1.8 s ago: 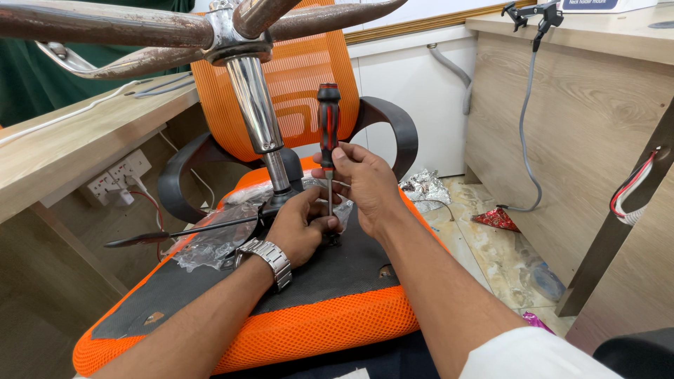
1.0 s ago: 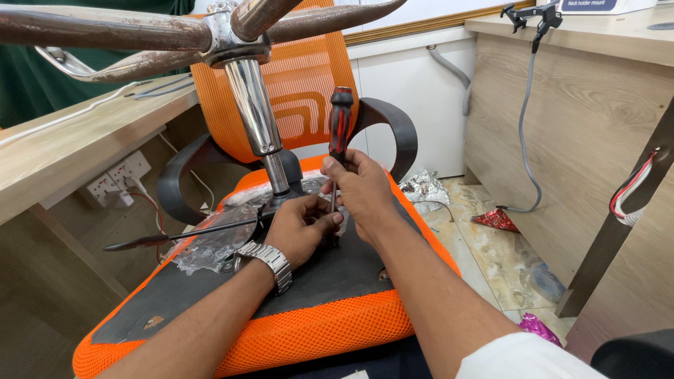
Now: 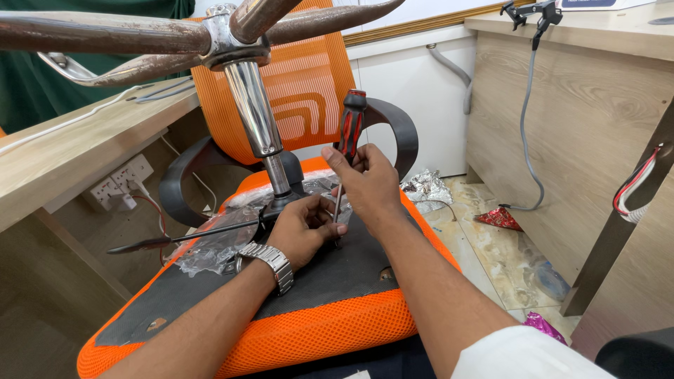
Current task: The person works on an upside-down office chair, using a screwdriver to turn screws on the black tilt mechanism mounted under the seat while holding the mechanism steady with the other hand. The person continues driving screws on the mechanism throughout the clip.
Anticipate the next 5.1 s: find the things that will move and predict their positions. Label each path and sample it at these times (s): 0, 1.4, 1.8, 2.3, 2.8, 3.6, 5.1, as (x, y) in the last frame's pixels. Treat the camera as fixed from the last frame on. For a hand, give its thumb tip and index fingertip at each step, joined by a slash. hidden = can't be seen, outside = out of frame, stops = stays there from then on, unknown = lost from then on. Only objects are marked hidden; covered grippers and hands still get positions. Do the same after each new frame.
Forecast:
red and black screwdriver: (348, 148) (336, 147) (332, 148) (338, 147) (331, 149) (338, 151) (330, 152)
left hand: (344, 230)/(337, 219) (337, 221)/(345, 223) (335, 221)/(345, 213) (340, 221)/(350, 219) (334, 219)/(343, 215) (341, 227)/(341, 219) (333, 225)/(335, 217)
right hand: (330, 148)/(345, 167) (330, 156)/(330, 146) (338, 145)/(327, 154) (335, 148)/(328, 156) (334, 153)/(336, 146) (325, 160)/(335, 162) (316, 162)/(328, 149)

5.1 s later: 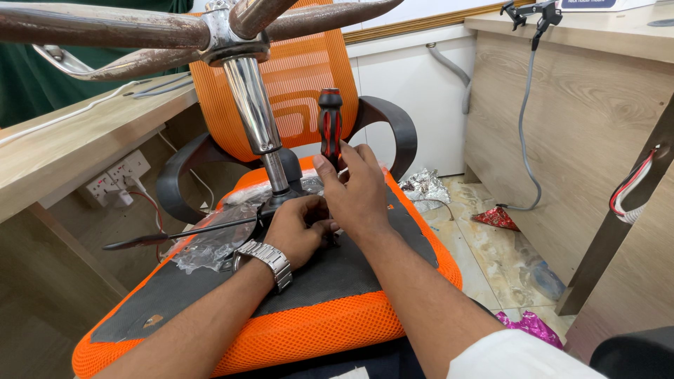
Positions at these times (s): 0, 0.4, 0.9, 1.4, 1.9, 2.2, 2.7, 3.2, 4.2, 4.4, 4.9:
red and black screwdriver: (331, 149) (325, 151) (308, 154) (327, 148) (328, 147) (335, 147) (328, 147) (319, 146) (330, 148) (328, 147) (333, 147)
left hand: (333, 223)/(335, 215) (334, 223)/(337, 210) (328, 222)/(330, 208) (339, 229)/(340, 222) (343, 237)/(341, 224) (343, 237)/(340, 226) (341, 237)/(336, 226) (335, 237)/(334, 223) (339, 235)/(337, 227) stops
right hand: (316, 159)/(329, 147) (314, 159)/(322, 156) (304, 165)/(315, 155) (312, 164)/(339, 167) (317, 158)/(341, 169) (315, 153)/(338, 162) (322, 156)/(330, 158) (314, 159)/(320, 165) (323, 155)/(333, 162) (319, 154)/(331, 161) (327, 156)/(334, 163)

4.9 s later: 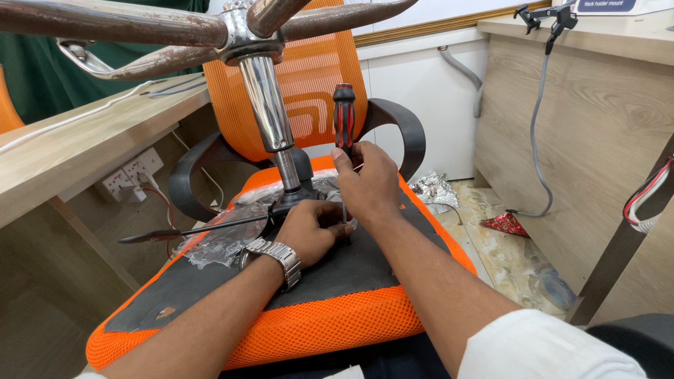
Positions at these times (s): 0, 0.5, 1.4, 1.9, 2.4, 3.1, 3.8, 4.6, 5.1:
left hand: (348, 229)/(347, 219) (346, 220)/(352, 210) (346, 223)/(341, 216) (344, 218)/(337, 200) (343, 223)/(337, 198) (346, 221)/(341, 212) (346, 226)/(343, 217) (347, 230)/(340, 226) (345, 228)/(338, 219)
right hand: (337, 152)/(344, 160) (338, 155)/(341, 149) (322, 157)/(340, 152) (323, 154)/(338, 148) (326, 154)/(336, 152) (326, 155)/(329, 157) (333, 150)/(329, 152) (326, 151)/(326, 148) (328, 147)/(334, 147)

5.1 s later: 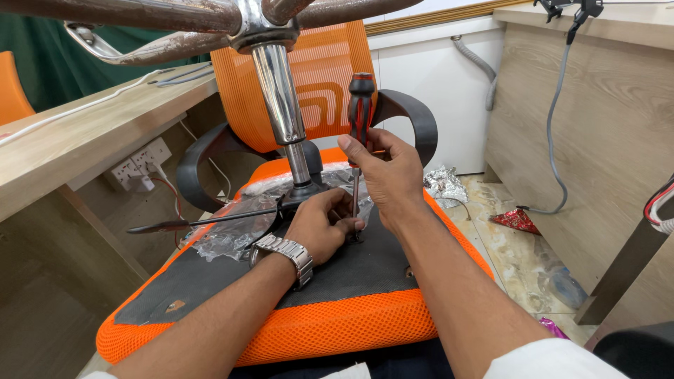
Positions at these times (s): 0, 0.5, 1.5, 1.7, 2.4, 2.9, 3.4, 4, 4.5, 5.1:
red and black screwdriver: (358, 138) (377, 142) (358, 137) (354, 140) (360, 139) (362, 139) (363, 139) (356, 136) (350, 136) (355, 134)
left hand: (359, 225)/(352, 215) (358, 226)/(356, 221) (359, 236)/(352, 231) (361, 237)/(361, 231) (368, 240)/(342, 241) (365, 238)/(349, 238) (367, 234)/(357, 232) (365, 234)/(359, 231) (370, 236)/(357, 233) (368, 229)/(358, 231)
right hand: (345, 141)/(350, 140) (357, 138)/(367, 155) (344, 147)/(349, 148) (351, 146)/(352, 138) (347, 146)/(354, 139) (356, 147)/(354, 147) (356, 147)/(361, 133) (352, 149)/(351, 143) (343, 148)/(340, 148) (356, 141)/(355, 133)

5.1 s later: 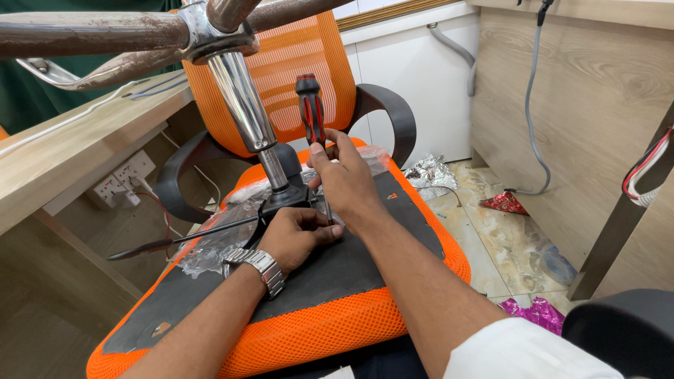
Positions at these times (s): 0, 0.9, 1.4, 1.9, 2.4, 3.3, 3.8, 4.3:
red and black screwdriver: (316, 138) (339, 138) (306, 140) (310, 142) (314, 141) stops
right hand: (314, 146)/(316, 137) (322, 142)/(321, 147) (305, 150)/(300, 145) (309, 154)/(310, 137) (312, 151)/(317, 135) (303, 154)/(309, 150) (297, 159)/(304, 159) (304, 155)/(305, 151)

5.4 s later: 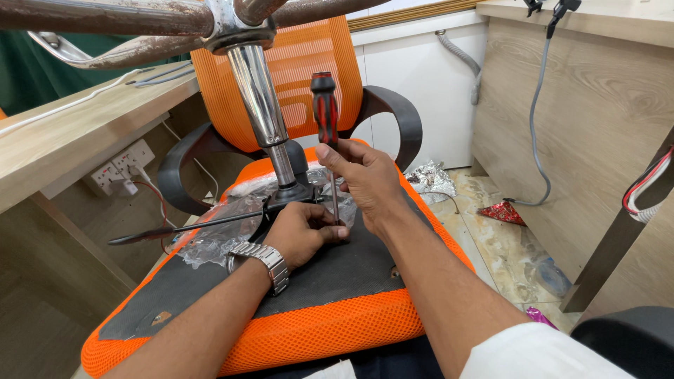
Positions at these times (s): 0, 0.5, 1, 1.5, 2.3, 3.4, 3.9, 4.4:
red and black screwdriver: (329, 138) (338, 137) (332, 137) (327, 142) (336, 135) (342, 135) (346, 133) (340, 136)
left hand: (346, 233)/(340, 230) (344, 237)/(336, 234) (344, 233)/(341, 230) (341, 236)/(341, 233) (347, 226)/(343, 221) (340, 230)/(346, 217) (340, 232)/(346, 211) (345, 234)/(347, 219)
right hand: (322, 151)/(321, 150) (335, 143)/(327, 153) (326, 149)/(318, 154) (326, 149)/(317, 163) (323, 151)/(324, 141) (331, 146)/(332, 147) (321, 146)/(333, 142) (324, 152)/(339, 147)

